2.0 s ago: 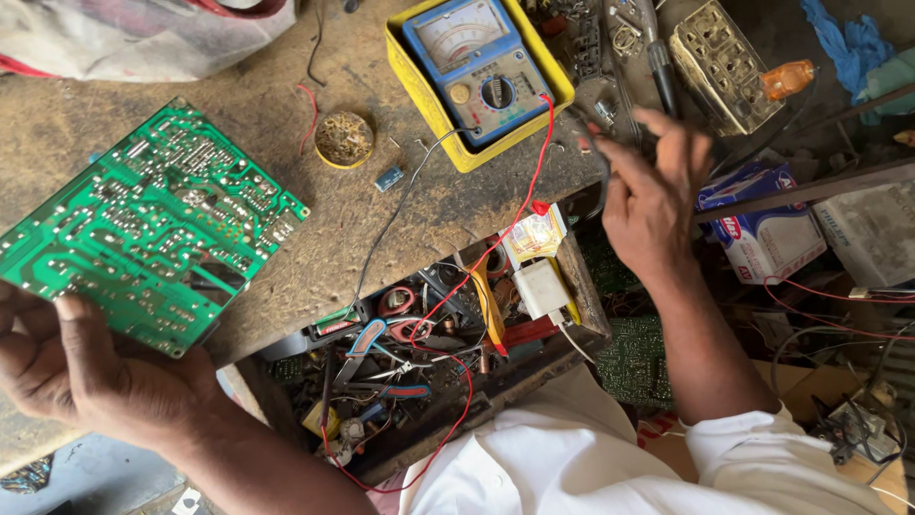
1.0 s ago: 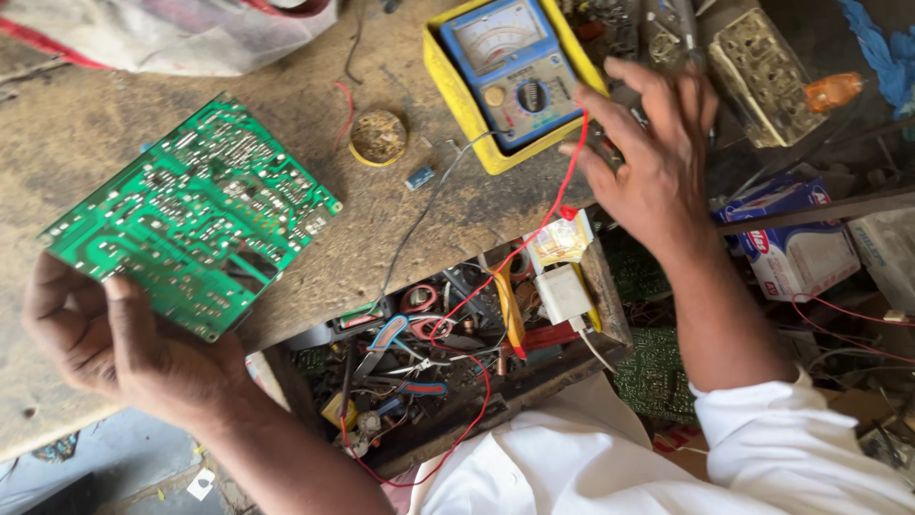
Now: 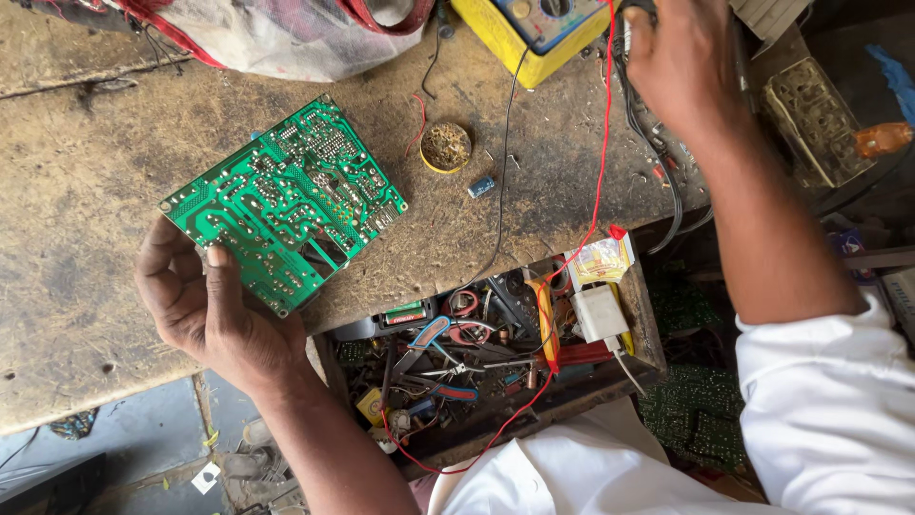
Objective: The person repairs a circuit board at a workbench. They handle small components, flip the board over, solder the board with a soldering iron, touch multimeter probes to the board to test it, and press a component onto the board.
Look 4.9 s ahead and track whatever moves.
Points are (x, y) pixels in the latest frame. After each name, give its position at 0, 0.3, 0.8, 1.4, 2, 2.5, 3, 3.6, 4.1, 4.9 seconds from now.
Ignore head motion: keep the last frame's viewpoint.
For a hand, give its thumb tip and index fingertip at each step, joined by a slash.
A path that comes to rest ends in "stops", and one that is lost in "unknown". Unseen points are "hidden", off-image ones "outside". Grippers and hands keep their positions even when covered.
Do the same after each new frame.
green and cream circuit board: (283, 205) (282, 204) (280, 203) (279, 201) (275, 209) (278, 229) (272, 236) (273, 240) stops
soldering iron with black handle: (748, 96) (748, 96) (748, 96) (748, 96) (748, 96) (778, 118) (810, 84) (706, 229) (705, 228) (666, 229)
left hand: (215, 244)/(171, 220) (215, 245)/(168, 220) (214, 243)/(174, 223) (212, 243)/(169, 220) (209, 250)/(163, 226) (207, 268)/(161, 243) (206, 268)/(159, 244) (211, 266)/(161, 246) (207, 270)/(159, 245) (200, 272)/(151, 249)
right hand: (645, 27)/(643, 12) (643, 109)/(606, 108) (639, 150)/(601, 146) (616, 187)/(567, 185) (750, 166)/(772, 132) (786, 173)/(794, 153) (865, 217)/(858, 215) (736, 248)/(742, 224) (733, 248)/(738, 227) (695, 254)/(688, 235)

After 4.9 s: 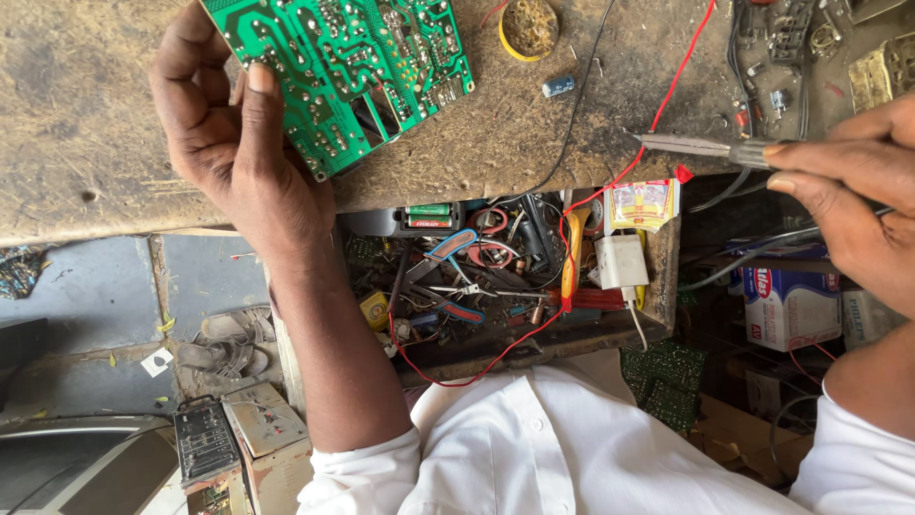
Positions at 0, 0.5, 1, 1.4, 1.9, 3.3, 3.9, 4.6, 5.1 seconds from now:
green and cream circuit board: (343, 60) (343, 62) (359, 21) (353, 8) outside outside stops
soldering iron with black handle: (752, 153) (786, 143) (710, 83) (647, 33) (547, 16) (495, 87) (512, 91) (525, 79) (551, 58)
left hand: (264, 67)/(208, 20) (263, 73)/(204, 28) (280, 45)/outside (276, 38)/outside (272, 35)/outside (284, 37)/outside (291, 44)/outside (291, 43)/outside unknown
right hand: (785, 179)/(787, 156) (821, 156)/(829, 143) unknown

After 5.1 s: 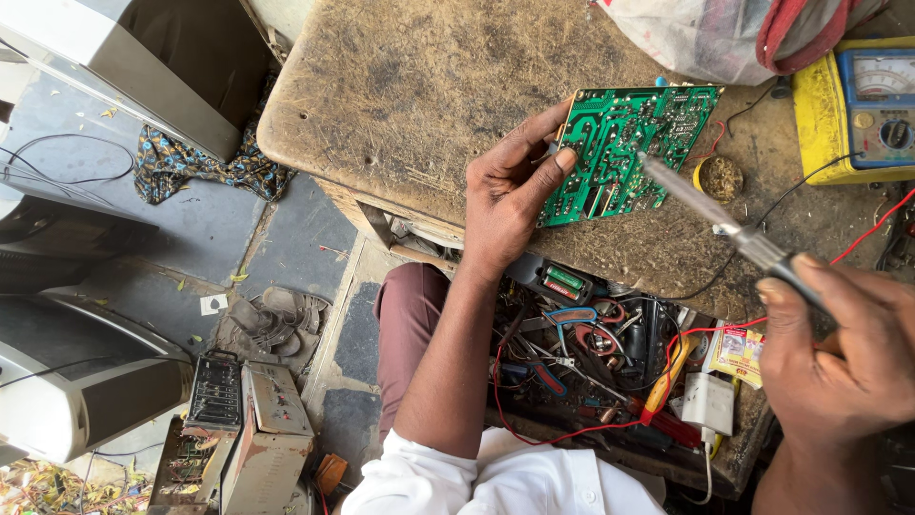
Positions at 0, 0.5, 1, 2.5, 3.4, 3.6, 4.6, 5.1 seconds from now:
green and cream circuit board: (625, 157) (626, 155) (628, 153) (632, 161) (640, 166) (641, 169) (644, 172) (646, 176)
soldering iron with black handle: (758, 249) (748, 253) (745, 247) (788, 180) (799, 180) (801, 185) (848, 200) hidden
right hand: (773, 284)/(805, 269) (776, 281)/(792, 266) (778, 274)/(793, 260) (842, 188)/(846, 181) (854, 187)/(864, 159) (854, 188)/(859, 169) outside/(899, 211) unknown

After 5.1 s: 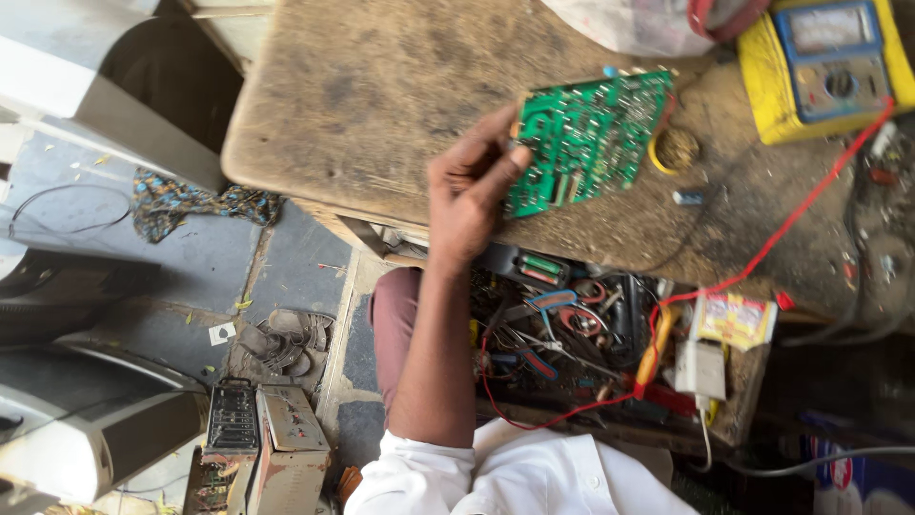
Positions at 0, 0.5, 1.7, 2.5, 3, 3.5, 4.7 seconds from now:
green and cream circuit board: (589, 142) (577, 149) (594, 155) (601, 162) (619, 163) (624, 163) (661, 164)
left hand: (524, 157)/(516, 109) (521, 167)/(514, 116) (523, 160)/(514, 108) (520, 154)/(513, 105) (550, 168)/(531, 102) (556, 230)/(538, 96) (591, 235)/(577, 95)

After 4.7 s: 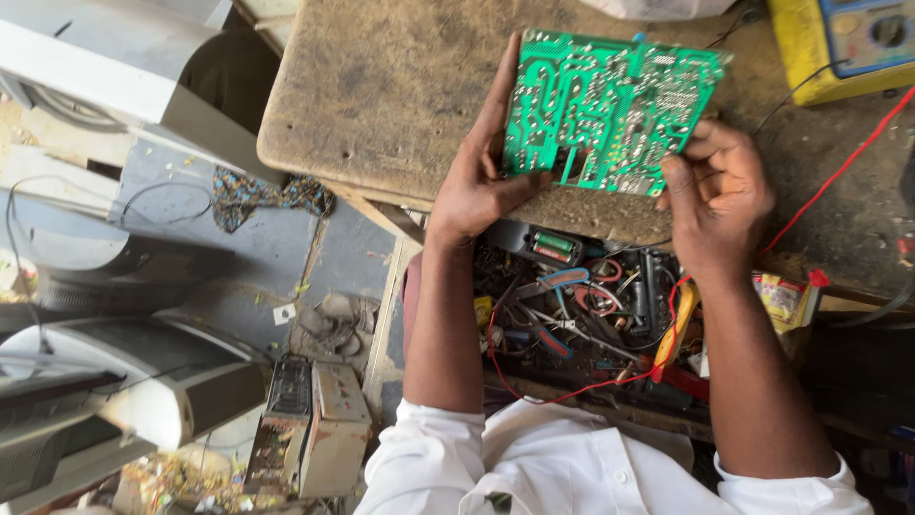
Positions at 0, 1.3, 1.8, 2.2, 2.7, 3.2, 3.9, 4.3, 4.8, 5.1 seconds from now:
green and cream circuit board: (610, 114) (622, 123) (659, 135) (663, 126) (661, 133) (651, 147) (623, 133) stops
left hand: (537, 187)/(511, 48) (559, 174)/(565, 108) (589, 181)/(589, 71) (569, 183)/(565, 57) (573, 191)/(560, 66) (589, 172)/(577, 98) (527, 120)/(548, 148) (518, 119)/(540, 150) (522, 119)/(534, 158) (520, 119)/(543, 152)
right hand: (668, 156)/(686, 134) (670, 162)/(695, 112) (731, 152)/(730, 78) (738, 156)/(738, 78) (739, 156)/(741, 78) (715, 152)/(757, 82) (676, 140)/(716, 97) (674, 142)/(714, 95) (679, 145)/(720, 97) (679, 144)/(721, 97)

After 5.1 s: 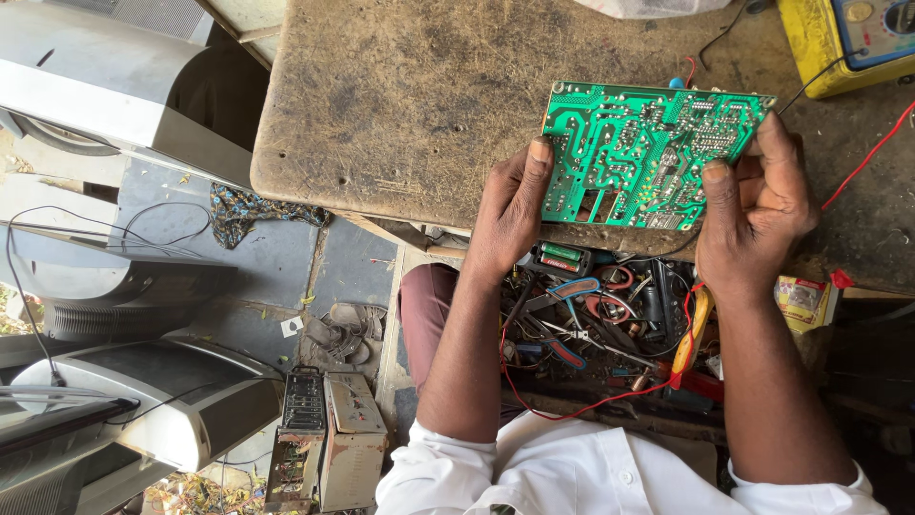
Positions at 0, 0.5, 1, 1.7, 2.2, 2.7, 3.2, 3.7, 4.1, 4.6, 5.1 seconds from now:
green and cream circuit board: (650, 156) (650, 156) (651, 154) (653, 155) (660, 155) (662, 152) (674, 146) (690, 172) stops
left hand: (539, 148)/(563, 176) (542, 146)/(566, 174) (543, 143)/(556, 178) (551, 151)/(560, 178) (590, 218)/(598, 158) (571, 215)/(594, 145) (573, 208)/(614, 146) (599, 224)/(635, 132) (597, 229)/(610, 115) (616, 221)/(585, 96) (610, 223)/(582, 93)
right hand: (713, 166)/(755, 113) (711, 163)/(755, 111) (710, 159)/(754, 111) (711, 156)/(756, 110) (721, 154)/(769, 107) (721, 154)/(769, 109) (721, 159)/(779, 102) (738, 194)/(794, 92) (742, 186)/(791, 95) (747, 182)/(798, 86) (749, 182)/(796, 87)

